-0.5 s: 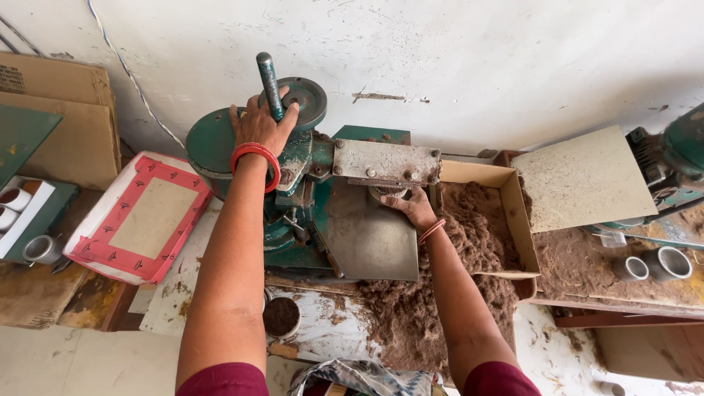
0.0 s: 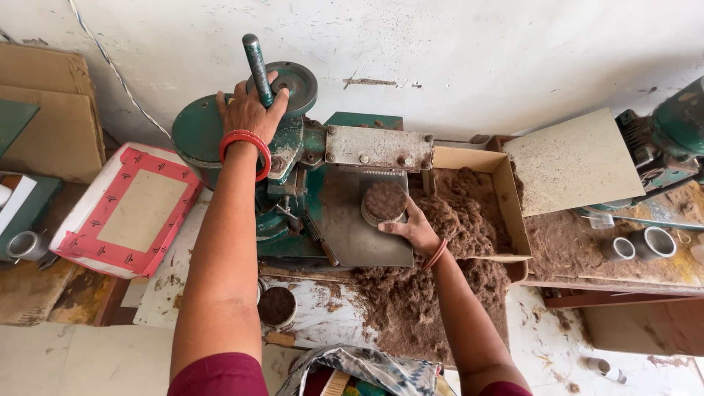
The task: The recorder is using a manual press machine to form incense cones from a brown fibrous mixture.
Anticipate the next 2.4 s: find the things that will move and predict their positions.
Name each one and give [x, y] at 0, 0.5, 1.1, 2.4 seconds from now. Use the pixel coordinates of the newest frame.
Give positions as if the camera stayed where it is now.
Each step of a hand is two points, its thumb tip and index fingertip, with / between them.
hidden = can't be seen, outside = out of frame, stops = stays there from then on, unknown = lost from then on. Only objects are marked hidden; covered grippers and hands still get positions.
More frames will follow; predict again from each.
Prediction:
round metal cup filled with brown mixture: [384, 204] [384, 186] [386, 205] [390, 290]
right hand: [382, 228]/[392, 187] [378, 199]/[392, 169] [383, 230]/[393, 189] [376, 304]/[400, 276]

